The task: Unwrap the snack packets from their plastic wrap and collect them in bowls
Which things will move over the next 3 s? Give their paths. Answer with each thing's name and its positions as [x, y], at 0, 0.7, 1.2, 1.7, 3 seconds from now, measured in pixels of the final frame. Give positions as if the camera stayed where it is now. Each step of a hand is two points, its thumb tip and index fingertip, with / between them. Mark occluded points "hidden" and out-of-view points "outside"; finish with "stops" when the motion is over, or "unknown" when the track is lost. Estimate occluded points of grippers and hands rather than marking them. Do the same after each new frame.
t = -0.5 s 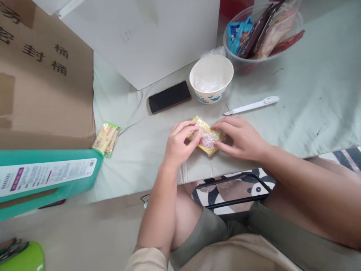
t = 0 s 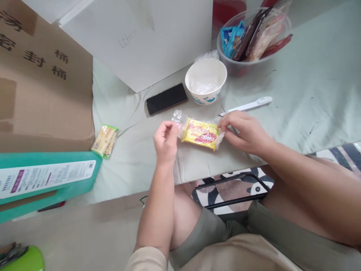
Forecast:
yellow and pink wafer packets: [201, 134] [202, 125] [201, 120] [201, 127] [242, 102]
clear plastic wrap sheet: [199, 132] [199, 125] [199, 123] [200, 144] [199, 145]
left hand: [177, 125]/[177, 128] [169, 122]/[163, 117] [167, 135]/[169, 139] [166, 131]/[157, 125] [158, 118]/[157, 126]
right hand: [225, 131]/[224, 134] [237, 114]/[231, 105] [238, 124]/[234, 129] [230, 131]/[224, 119] [241, 115]/[221, 100]

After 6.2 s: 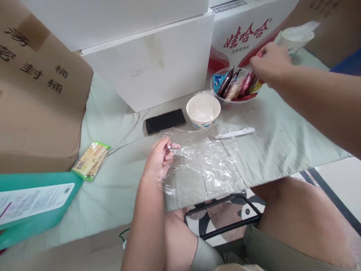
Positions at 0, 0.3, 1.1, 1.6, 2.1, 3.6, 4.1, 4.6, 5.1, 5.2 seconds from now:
yellow and pink wafer packets: hidden hidden [246, 89] [255, 87] stops
clear plastic wrap sheet: [202, 166] [201, 167] [201, 166] [201, 165] [204, 163] [224, 137] [214, 152] [213, 144] stops
left hand: [171, 138]/[168, 146] [170, 139]/[167, 146] [170, 139]/[167, 146] [168, 138]/[166, 146] [174, 142]/[174, 144] [163, 144]/[163, 159] [181, 142]/[178, 138] [180, 145]/[175, 146] [170, 146]/[170, 144] [164, 145]/[166, 144]

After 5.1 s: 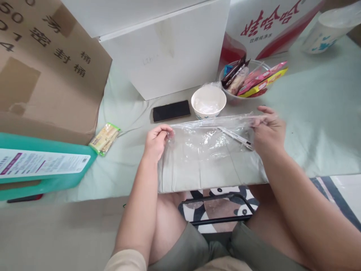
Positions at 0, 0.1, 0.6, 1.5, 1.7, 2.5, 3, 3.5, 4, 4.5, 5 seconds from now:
clear plastic wrap sheet: [212, 137] [213, 136] [200, 141] [205, 156] [207, 145] [197, 143] [202, 152] [200, 147] [205, 138] [206, 137] [203, 145]
left hand: [170, 133]/[170, 131] [165, 131]/[167, 131] [172, 130]/[166, 123] [177, 135]/[179, 124] [171, 125]/[192, 128] [190, 139]/[190, 133] [184, 134]/[192, 148] [190, 142]/[184, 125] [194, 136]/[192, 137] [195, 140]/[194, 134] [187, 136]/[185, 139]
right hand: [254, 124]/[255, 126] [256, 123]/[257, 125] [228, 142]/[225, 143] [208, 150]/[208, 149] [213, 130]/[216, 135] [213, 138]/[206, 132] [228, 131]/[223, 140] [213, 138]/[215, 133] [211, 139]/[216, 138] [216, 134]/[214, 131] [218, 140]/[216, 142]

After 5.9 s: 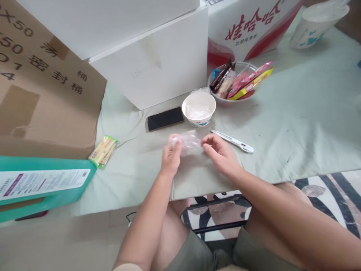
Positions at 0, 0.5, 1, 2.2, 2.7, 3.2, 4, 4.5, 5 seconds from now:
clear plastic wrap sheet: [186, 143] [187, 61] [201, 86] hidden hidden hidden [204, 116] stops
green-edged cracker packet in plastic wrap: [103, 151] [103, 151] [103, 151] [103, 151] [103, 151] [103, 151] [103, 151] [109, 147] [145, 157]
left hand: [179, 140]/[182, 143] [193, 68]/[184, 68] [200, 96]/[196, 87] [200, 120]/[201, 120] [209, 125]/[212, 123] [206, 124]/[208, 121] [121, 159]/[119, 162] [119, 155]/[114, 142] [138, 154]/[152, 141]
right hand: [202, 146]/[201, 146] [208, 147]/[207, 149] [211, 149]/[210, 151] [202, 155]/[201, 157] [202, 154]/[202, 156] [203, 157]/[203, 159] [194, 162]/[194, 164] [192, 166]/[194, 169] [194, 167]/[195, 170]

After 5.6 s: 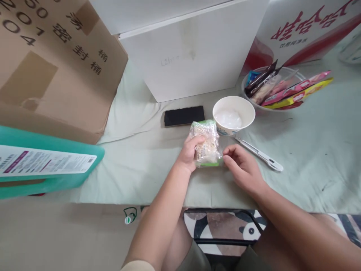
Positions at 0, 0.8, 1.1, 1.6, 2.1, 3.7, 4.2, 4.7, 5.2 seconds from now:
yellow and pink wafer packets: [297, 90] [297, 90] [297, 90] [297, 90] [341, 84] outside outside outside outside
clear plastic bowl of snacks: [274, 90] [274, 90] [274, 90] [274, 90] [316, 82] outside outside outside outside
left hand: [206, 138]/[209, 131] [183, 137]/[185, 127] [212, 153]/[219, 149] [278, 74]/[268, 72] [349, 83]/[320, 54] outside outside outside outside
right hand: [223, 156]/[223, 156] [237, 146]/[237, 145] [284, 118]/[286, 102] [285, 111]/[282, 101] [314, 109]/[321, 97] [346, 116]/[342, 111] [356, 116]/[346, 111] [349, 118]/[337, 112] [357, 119]/[348, 110]

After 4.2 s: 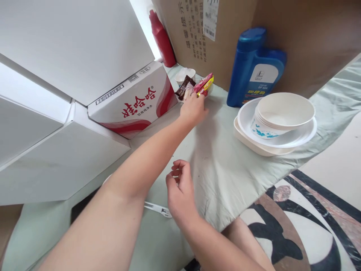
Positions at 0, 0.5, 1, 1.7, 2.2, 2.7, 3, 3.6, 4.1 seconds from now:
yellow and pink wafer packets: [203, 85] [201, 74] [194, 73] stops
green-edged cracker packet in plastic wrap: [113, 236] [113, 236] [113, 236] [113, 236] [116, 231] [128, 222] [130, 220] [112, 231] [129, 227]
clear plastic bowl of snacks: [195, 90] [194, 80] [190, 79] stops
white utility knife: [157, 209] [157, 209] [157, 209] [157, 209] [157, 209] [150, 222] [118, 226] [117, 247] [112, 252]
left hand: [205, 111]/[204, 101] [205, 100]/[199, 86] [210, 91]/[213, 82] [178, 166]/[174, 148] [82, 262]/[83, 246] [98, 264]/[99, 236] [98, 257]/[99, 235] [65, 258]/[75, 248] [92, 256]/[95, 226]
right hand: [168, 177]/[172, 167] [169, 177]/[172, 167] [172, 177]/[174, 165] [154, 195]/[157, 184] [144, 220]/[150, 206] [140, 233]/[150, 218] [107, 245]/[122, 228] [114, 263]/[105, 252] [97, 266]/[108, 264]

